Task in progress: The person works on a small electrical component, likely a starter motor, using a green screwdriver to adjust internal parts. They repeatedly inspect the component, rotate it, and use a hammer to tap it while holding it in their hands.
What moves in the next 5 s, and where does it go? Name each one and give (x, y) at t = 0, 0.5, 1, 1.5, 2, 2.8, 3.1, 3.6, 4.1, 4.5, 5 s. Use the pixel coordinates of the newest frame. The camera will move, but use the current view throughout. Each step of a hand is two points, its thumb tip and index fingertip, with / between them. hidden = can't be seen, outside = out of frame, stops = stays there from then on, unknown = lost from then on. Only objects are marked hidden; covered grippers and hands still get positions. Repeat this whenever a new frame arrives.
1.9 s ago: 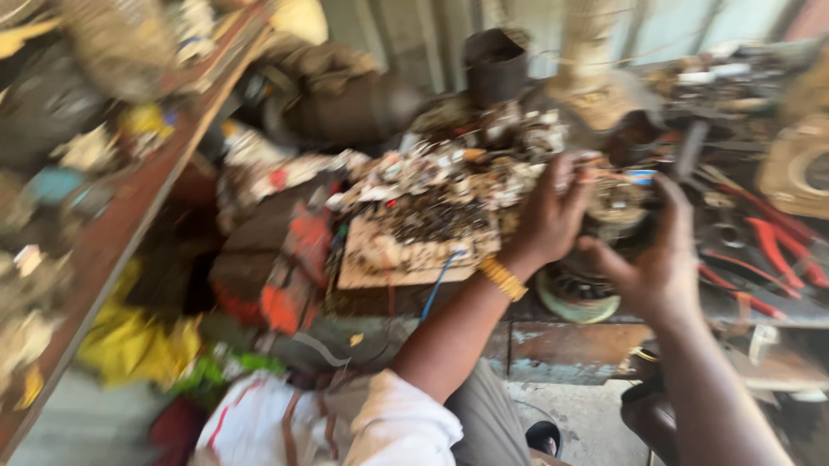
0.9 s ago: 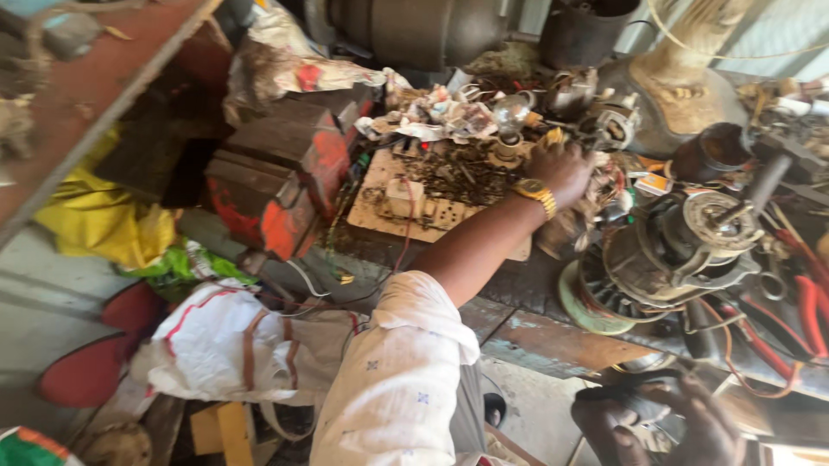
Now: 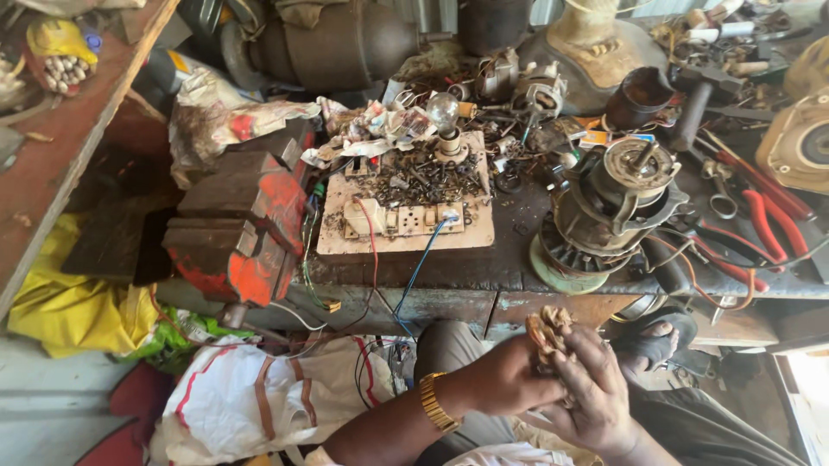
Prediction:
small metal electric motor: (622, 194) (622, 194) (622, 194) (622, 194) (622, 194) (622, 194) (622, 194) (622, 194) (622, 194) (624, 173) (747, 206)
crumpled stained paper rag: (551, 339) (617, 370) (586, 410) (640, 351) (604, 394) (589, 377) (586, 382) (731, 423) (737, 169) stops
left hand: (566, 393)/(580, 373) (572, 395)/(630, 377) (608, 392)/(631, 329) (620, 419)/(612, 341) (603, 395)/(607, 355) (597, 371)/(599, 389) (584, 354)/(614, 379) outside/(633, 401) (630, 219)/(665, 177) (605, 222)/(622, 191) (587, 191)/(647, 112)
right hand: (535, 398)/(558, 352) (623, 365)/(615, 354) (589, 415)/(601, 394) (658, 364)/(648, 344) (633, 385)/(569, 373) (585, 398)/(601, 336) (577, 407)/(603, 349) (648, 355)/(680, 321) (776, 260)/outside (645, 367)/(683, 335) (601, 262)/(638, 211)

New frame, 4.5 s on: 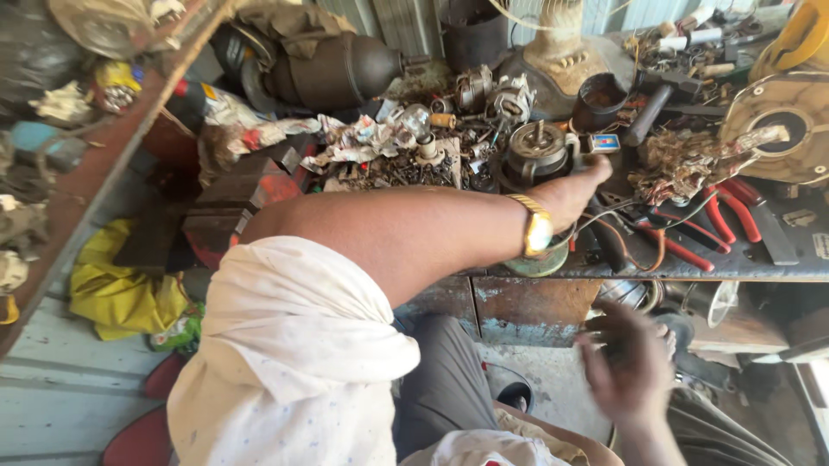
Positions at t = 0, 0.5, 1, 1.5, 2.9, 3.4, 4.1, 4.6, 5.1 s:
small metal electric motor: (538, 158) (564, 161) (544, 192) (478, 163) (502, 119) (513, 123) (521, 130) (517, 129) (518, 124)
left hand: (560, 213)/(575, 184) (511, 175)/(544, 105) (582, 247)/(540, 158) (561, 235)/(514, 170) (519, 207)/(523, 186) (514, 208)/(528, 190) (518, 210)/(526, 192) stops
right hand: (580, 336)/(612, 305) (530, 238)/(562, 193) (572, 251)/(596, 192) (540, 236)/(561, 181) (534, 234)/(567, 180) (533, 234)/(567, 180) (533, 235)/(569, 180) (526, 233)/(554, 184) (530, 226)/(537, 195)

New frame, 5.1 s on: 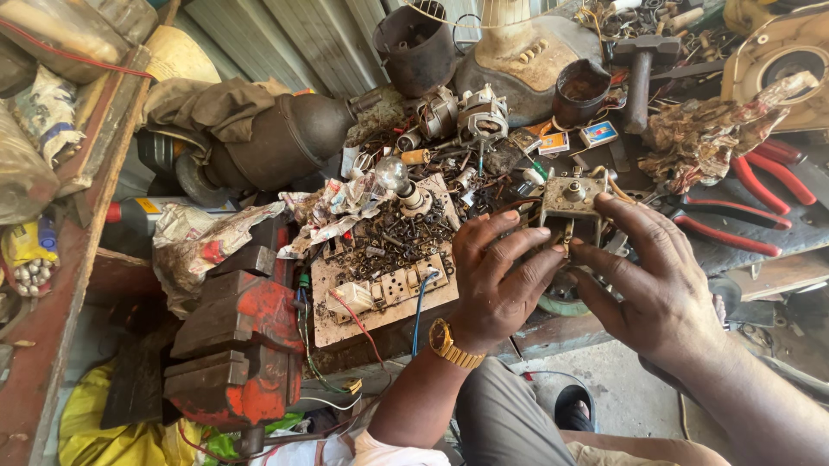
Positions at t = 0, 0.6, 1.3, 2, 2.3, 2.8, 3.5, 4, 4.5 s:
left hand: (560, 265)/(561, 252) (556, 265)/(564, 253) (558, 277)/(567, 261) (560, 261)/(569, 193) (559, 260)/(566, 194) (560, 263)/(560, 221) (562, 264)/(560, 256) stops

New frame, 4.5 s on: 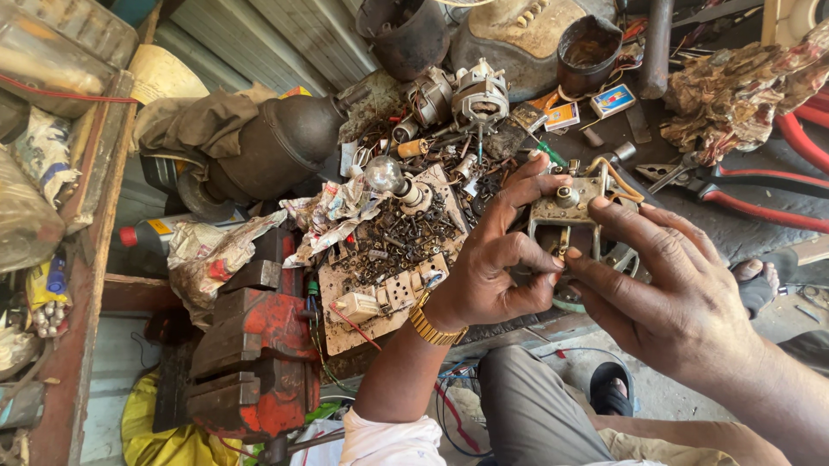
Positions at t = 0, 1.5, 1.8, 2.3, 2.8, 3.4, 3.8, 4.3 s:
small metal electric motor: (566, 230) (566, 231) (563, 234) (560, 253) (560, 253) (560, 253) (561, 246) (564, 238)
left hand: (559, 272)/(552, 266) (562, 269)/(555, 263) (562, 266)/(557, 255) (539, 291)/(526, 268) (577, 416)/(569, 400) (589, 334)/(548, 301) (580, 240)/(543, 165) (593, 225)/(553, 159)
right hand: (581, 291)/(574, 260) (583, 288)/(574, 253) (587, 288)/(581, 249) (661, 327)/(681, 284) (696, 415)/(695, 380) (674, 399)/(670, 371) (600, 340)/(624, 283) (590, 333)/(603, 263)

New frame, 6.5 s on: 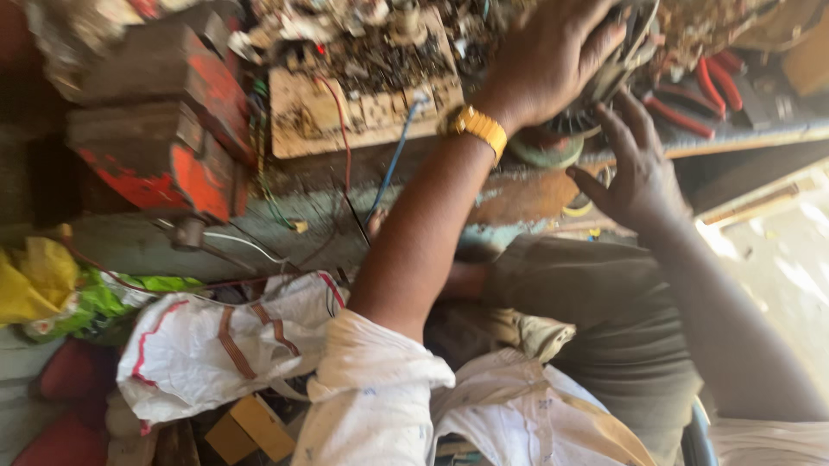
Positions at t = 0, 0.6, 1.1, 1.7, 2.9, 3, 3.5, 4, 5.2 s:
small metal electric motor: (609, 45) (636, 53) (620, 57) (622, 62) (629, 67) (628, 64) (617, 69) (647, 44) (635, 57)
left hand: (620, 32)/outside (655, 53)/outside (635, 43)/outside (638, 47)/outside (641, 53)/outside (634, 60)/(627, 3) (621, 74)/(618, 16) (660, 88)/outside (647, 87)/outside
right hand: (574, 176)/(602, 103) (585, 136)/(648, 70) (590, 142)/(635, 80) (588, 146)/(638, 84) (607, 138)/(632, 91) (602, 136)/(626, 93) (593, 143)/(617, 108) (622, 129)/(648, 90) (605, 132)/(647, 87)

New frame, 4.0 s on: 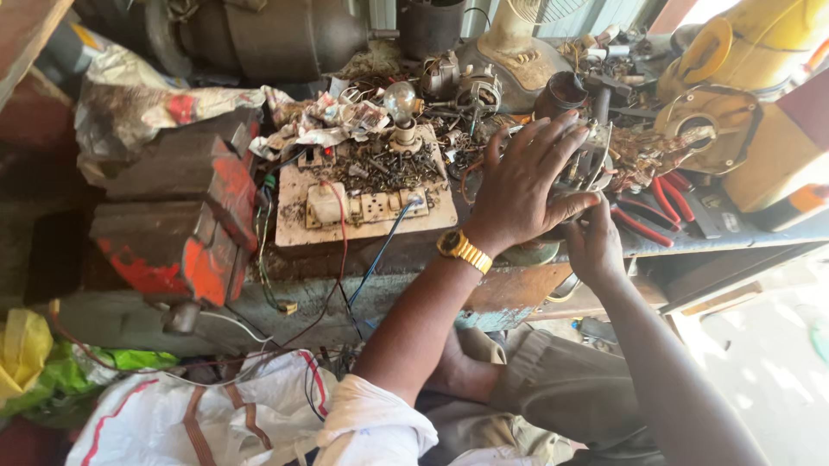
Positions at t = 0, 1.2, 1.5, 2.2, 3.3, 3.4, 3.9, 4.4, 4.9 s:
small metal electric motor: (583, 162) (575, 170) (572, 169) (562, 182) (544, 183) (545, 181) (548, 179) (548, 182) (555, 180)
left hand: (594, 198)/(580, 126) (585, 196)/(567, 125) (588, 202)/(562, 116) (552, 208)/(518, 173) (528, 191)/(518, 162) (527, 189)/(516, 162) (531, 188)/(526, 160) (530, 191)/(526, 161) (533, 191)/(527, 167)
right hand: (568, 223)/(587, 194) (555, 224)/(587, 191) (552, 230)/(583, 197) (553, 230)/(585, 198) (551, 233)/(572, 199) stops

